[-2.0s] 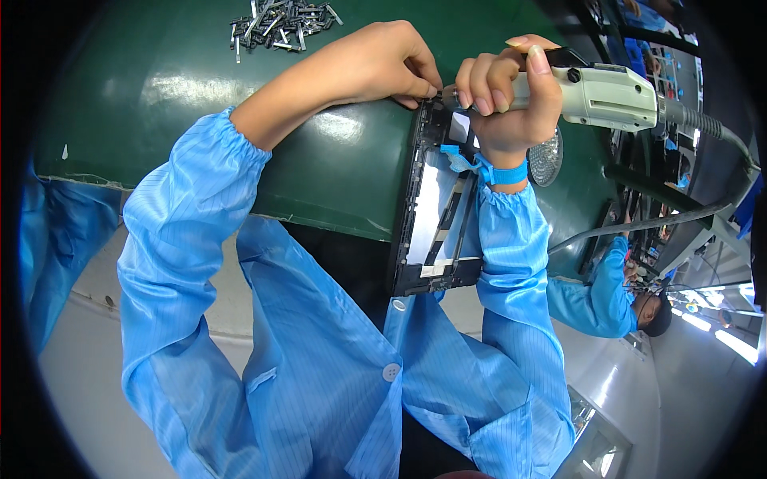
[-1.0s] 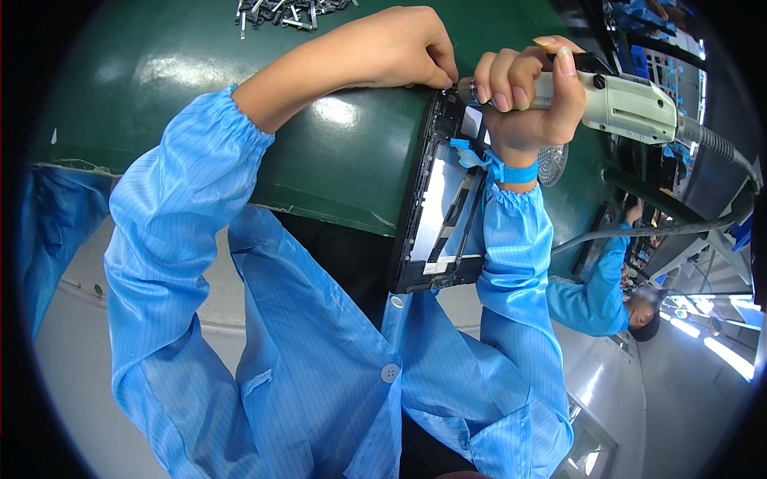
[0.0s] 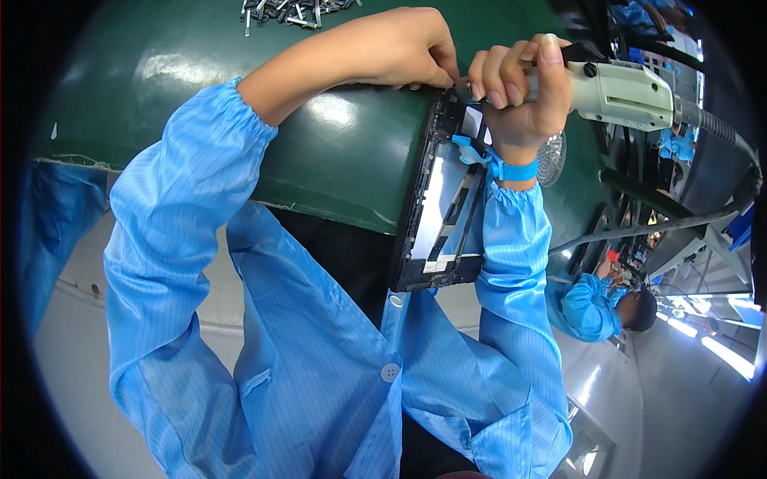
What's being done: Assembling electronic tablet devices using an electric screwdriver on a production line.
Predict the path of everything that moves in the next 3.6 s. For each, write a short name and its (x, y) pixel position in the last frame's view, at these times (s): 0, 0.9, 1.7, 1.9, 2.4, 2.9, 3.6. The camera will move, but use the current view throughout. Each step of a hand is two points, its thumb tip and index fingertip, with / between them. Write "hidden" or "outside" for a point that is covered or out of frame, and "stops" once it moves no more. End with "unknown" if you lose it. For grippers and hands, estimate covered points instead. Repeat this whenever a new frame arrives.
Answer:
white electric screwdriver: (593, 92) (642, 125) (638, 214) (633, 211) (631, 221) stops
open black tablet chassis: (443, 198) (413, 150) outside hidden hidden hidden hidden
left hand: (452, 79)/(452, 77) (410, 270)/(415, 219) outside (543, 52)/(557, 49) (522, 172)/(541, 173) (512, 106)/(516, 100) (515, 112)/(510, 102)
right hand: (561, 48)/(524, 55) (605, 73)/(593, 48) (636, 188)/(635, 172) (623, 185)/(620, 170) (618, 192)/(613, 179) stops

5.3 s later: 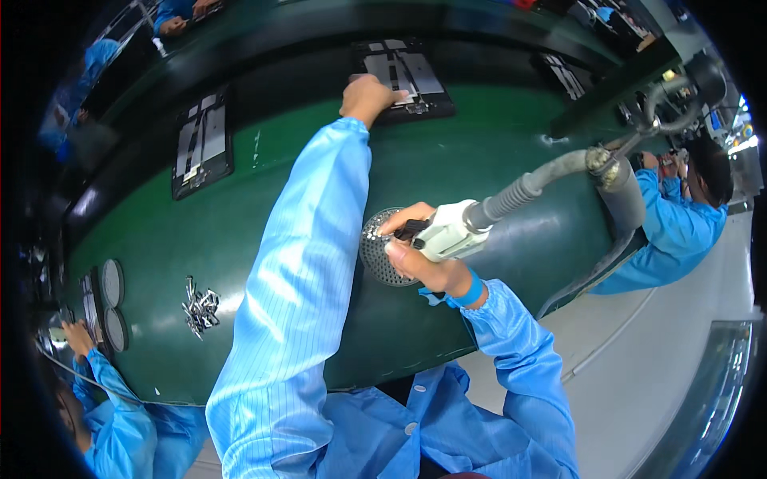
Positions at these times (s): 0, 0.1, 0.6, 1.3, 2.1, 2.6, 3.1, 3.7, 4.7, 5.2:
white electric screwdriver: (446, 232) (447, 230) (455, 218) (458, 227) (461, 223) (462, 227) (384, 235) (240, 251) (254, 239) (252, 245)
open black tablet chassis: (404, 78) (409, 76) (271, 172) (323, 333) (323, 333) (323, 333) (323, 333) (323, 344) stops
small metal bracket: hidden hidden hidden hidden (246, 270) (261, 264) (267, 265) (277, 273) (286, 271) (290, 271)
left hand: (407, 92)/(364, 89) (401, 85)/(370, 88) (259, 189)/(260, 188) (189, 309)/(186, 299) (234, 273)/(238, 262) (254, 272)/(256, 263) (259, 272)/(264, 261) (269, 277)/(276, 268) (278, 277)/(285, 270) (284, 276)/(289, 272)
right hand: (392, 253)/(390, 236) (389, 250)/(387, 232) (403, 231)/(398, 215) (418, 227)/(401, 212) (416, 227)/(400, 213) (415, 232)/(399, 216) (340, 240)/(326, 231) (221, 255)/(216, 256) (241, 237)/(232, 244) (238, 246)/(238, 257)

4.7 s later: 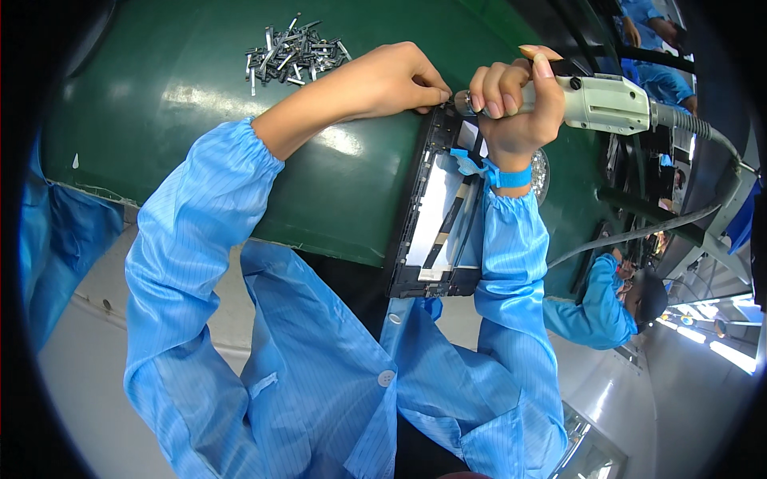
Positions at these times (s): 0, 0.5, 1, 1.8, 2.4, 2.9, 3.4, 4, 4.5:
white electric screwdriver: (578, 102) (569, 100) (566, 96) (566, 86) (632, 208) (615, 217) (610, 218) stops
open black tablet chassis: (440, 206) (436, 208) (434, 206) (460, 221) (554, 57) (538, 5) outside stops
left hand: (440, 98)/(441, 95) (445, 102)/(437, 100) (439, 101)/(443, 99) (414, 303)/(435, 258) (479, 57)/(488, 28) outside (498, 94)/(477, 94) stops
right hand: (548, 67)/(514, 46) (531, 64)/(496, 59) (525, 57)/(508, 85) (527, 53)/(524, 48) (622, 182)/(619, 165) (600, 193)/(595, 183) (592, 193)/(586, 186) stops

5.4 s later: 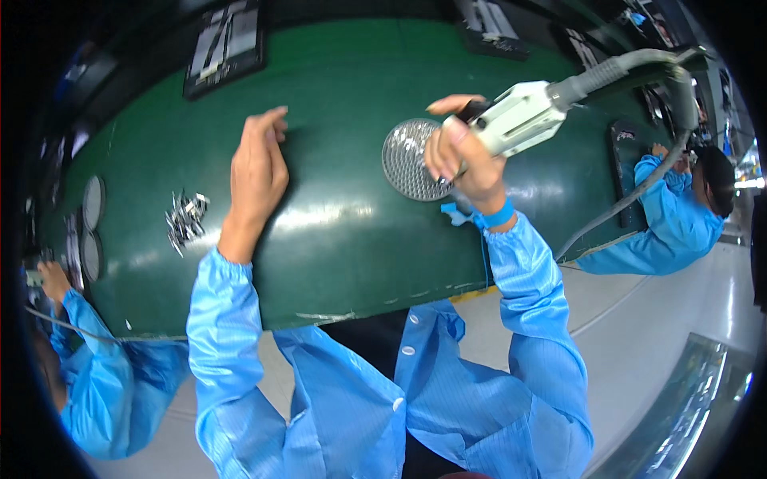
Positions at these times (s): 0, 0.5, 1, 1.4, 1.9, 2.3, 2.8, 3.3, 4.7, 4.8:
white electric screwdriver: (509, 123) (479, 127) (464, 121) (468, 127) (513, 112) (520, 122) (518, 121) (521, 120) (495, 107) (438, 93)
open black tablet chassis: (489, 26) (489, 26) (477, 16) (469, 9) (290, 163) (331, 249) stops
small metal bracket: hidden hidden hidden hidden hidden hidden (172, 229) (138, 190) (286, 164) (287, 162)
left hand: (273, 133)/(281, 112) (290, 119)/(292, 87) (462, 21)/(423, 14) (467, 7)/(447, 9) (262, 194)/(255, 185) (247, 275)/(235, 268) (169, 234)/(165, 227) (138, 202)/(138, 190) (276, 168)/(281, 160) (275, 167)/(282, 160)
right hand: (446, 125)/(434, 109) (429, 134)/(424, 118) (433, 124)/(430, 111) (438, 126)/(437, 114) (462, 108)/(455, 97) (478, 109)/(463, 95) (478, 108)/(461, 93) (476, 111)/(461, 95) (441, 101)/(420, 88) (380, 96)/(361, 90)

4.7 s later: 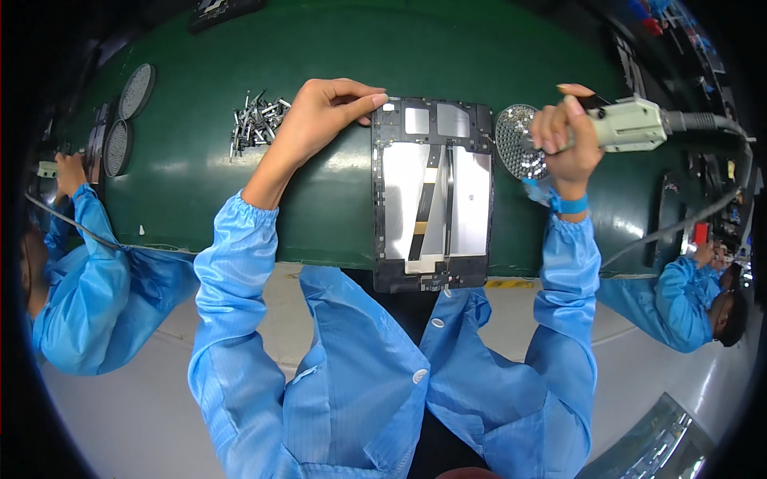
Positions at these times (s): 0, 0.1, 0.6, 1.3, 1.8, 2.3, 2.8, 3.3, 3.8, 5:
white electric screwdriver: (614, 127) (588, 98) (460, 34) (449, 41) (445, 42) (440, 47) (450, 44) (442, 40) (606, 99) (616, 152)
open black tablet chassis: (433, 195) (433, 195) (411, 204) (398, 199) (393, 200) (390, 202) (390, 201) (424, 204) (441, 51) outside
small metal bracket: (392, 99) (394, 98) (398, 104) (401, 107) (402, 109) (403, 110) (402, 109) hidden hidden hidden
left hand: (382, 99)/(384, 95) (383, 98)/(386, 94) (387, 103)/(397, 100) (389, 109)/(398, 108) (392, 110)/(398, 108) (394, 111)/(400, 109) (392, 111)/(400, 110) (427, 301)/(419, 248) (414, 129)/(415, 90) (431, 88)/(433, 82)
right hand: (572, 102)/(558, 84) (538, 76)/(520, 63) (401, 28)/(388, 29) (409, 34)/(386, 37) (412, 32)/(389, 43) (403, 35)/(401, 69) (400, 39)/(391, 48) (381, 45)/(386, 53) (566, 75)/(561, 72) (580, 129)/(572, 125)

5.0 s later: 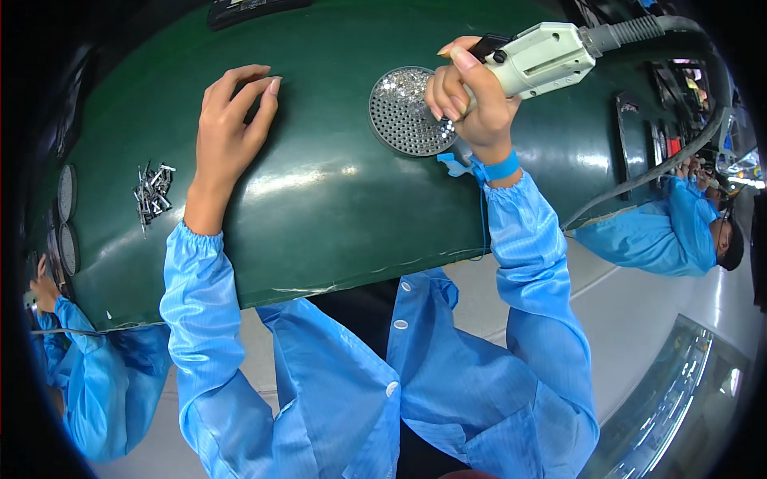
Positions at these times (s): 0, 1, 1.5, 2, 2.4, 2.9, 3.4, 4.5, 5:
white electric screwdriver: (527, 67) (515, 63) (515, 48) (536, 49) (538, 54) (540, 65) (538, 62) (559, 78) (555, 75)
round perforated screw tray: (413, 111) (413, 111) (413, 111) (413, 111) (413, 111) (413, 111) (421, 110) (440, 120) (438, 117)
left hand: (274, 88)/(275, 79) (281, 91)/(277, 83) (280, 86)/(275, 79) (274, 80)/(270, 73) (339, 70)/(333, 63) (370, 95)/(335, 109) (430, 188)/(434, 152) (435, 173)/(427, 148) (432, 171)/(425, 145)
right hand: (459, 55)/(448, 54) (464, 47)/(444, 48) (448, 41)/(438, 40) (476, 35)/outside (481, 40)/(470, 9) (486, 53)/(475, 27) (486, 51)/(471, 27) (510, 64)/(491, 39) (503, 61)/(483, 37)

